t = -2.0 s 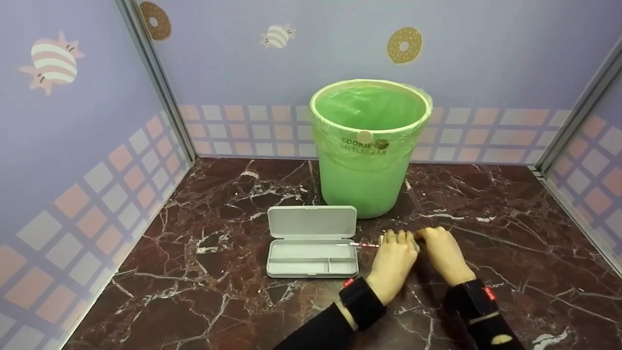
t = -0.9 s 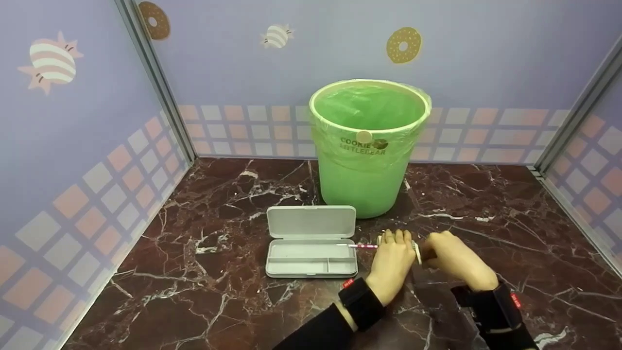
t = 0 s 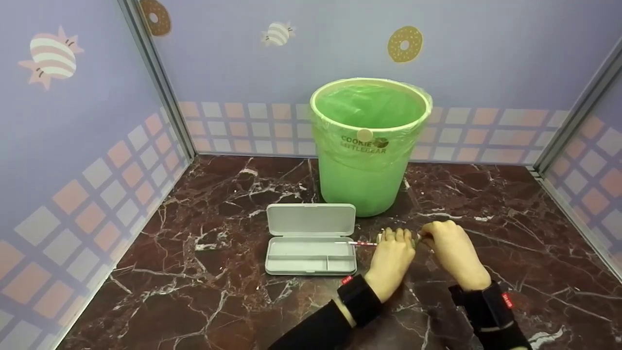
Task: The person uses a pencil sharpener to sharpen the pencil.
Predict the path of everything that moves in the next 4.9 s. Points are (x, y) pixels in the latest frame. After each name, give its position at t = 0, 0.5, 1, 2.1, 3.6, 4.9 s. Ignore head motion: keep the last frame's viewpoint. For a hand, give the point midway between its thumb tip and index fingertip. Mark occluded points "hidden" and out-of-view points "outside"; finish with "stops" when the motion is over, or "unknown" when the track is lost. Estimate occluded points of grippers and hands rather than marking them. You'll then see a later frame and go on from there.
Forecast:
right hand: (417, 237) (415, 227) (413, 229) (418, 263) (418, 231) (417, 249)

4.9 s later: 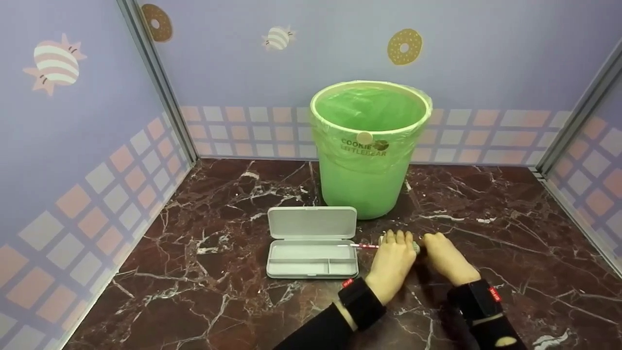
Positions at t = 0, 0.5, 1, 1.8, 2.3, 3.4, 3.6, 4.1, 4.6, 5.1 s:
left hand: (404, 235) (404, 235) (404, 235) (402, 239) (373, 246) (370, 240) (371, 242) (370, 244) (365, 243) (363, 244)
right hand: (418, 252) (416, 255) (417, 254) (417, 257) (417, 259) (386, 243) stops

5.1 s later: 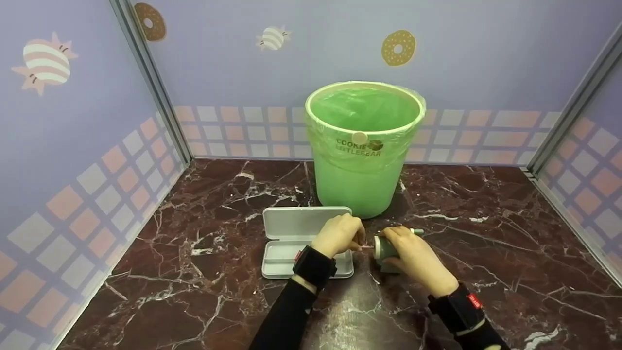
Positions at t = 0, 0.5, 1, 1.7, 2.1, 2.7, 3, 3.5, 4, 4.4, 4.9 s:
red patterned pencil: (360, 247) (359, 248) (344, 242) (336, 231) (335, 231) (321, 228) (313, 234) (306, 248) (302, 254) stops
left hand: (358, 243) (356, 244) (338, 241) (331, 233) (332, 232) (317, 228) (308, 233) (297, 246) (294, 245) (284, 239) (273, 254)
right hand: (380, 245) (380, 244) (381, 245) (379, 245) (380, 246) (380, 245) (379, 244) (380, 245) (380, 245) (379, 243) (354, 247)

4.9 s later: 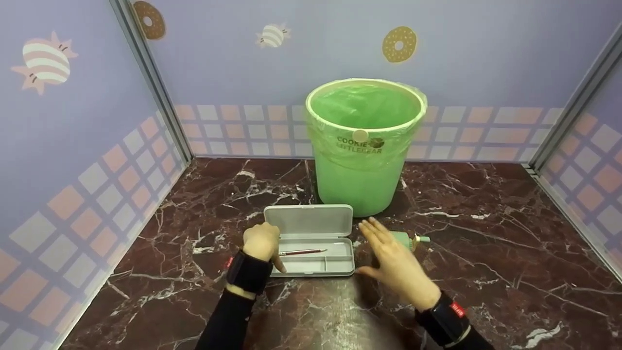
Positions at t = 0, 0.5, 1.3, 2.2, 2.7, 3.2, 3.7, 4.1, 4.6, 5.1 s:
green hand-crank pencil sharpener: (397, 245) (397, 245) (397, 245) (390, 248) (390, 247) (380, 249) (377, 248) (377, 247) (376, 238) (379, 231)
left hand: (275, 253) (276, 253) (282, 254) (343, 235) (356, 240) (371, 248) (373, 249) (370, 248) (366, 239) (363, 227)
right hand: (355, 244) (339, 252) (354, 268) (381, 244) (386, 241) (379, 240) (376, 238) (379, 237) (387, 219) (383, 227)

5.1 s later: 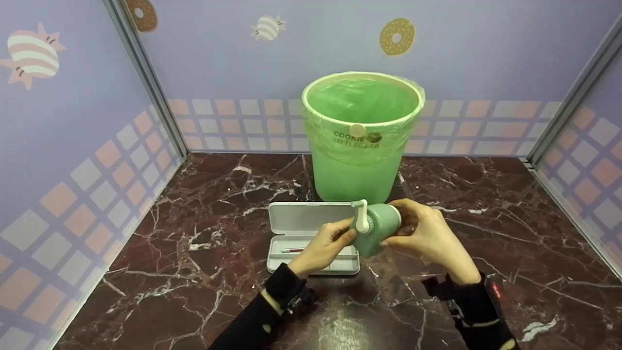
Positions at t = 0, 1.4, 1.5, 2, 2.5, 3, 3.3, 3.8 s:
green hand-crank pencil sharpener: (376, 227) (365, 217) (365, 217) (364, 217) (349, 204) (352, 205) (356, 210) (359, 211)
clear plastic shavings drawer: hidden hidden hidden hidden (395, 219) (404, 213) (413, 178) (405, 98)
left hand: (360, 223) (358, 218) (357, 218) (358, 220) (345, 208) (348, 209) (349, 214) (351, 215)
right hand: (380, 222) (370, 221) (369, 221) (370, 223) (400, 215) (410, 206) (418, 175) (410, 97)

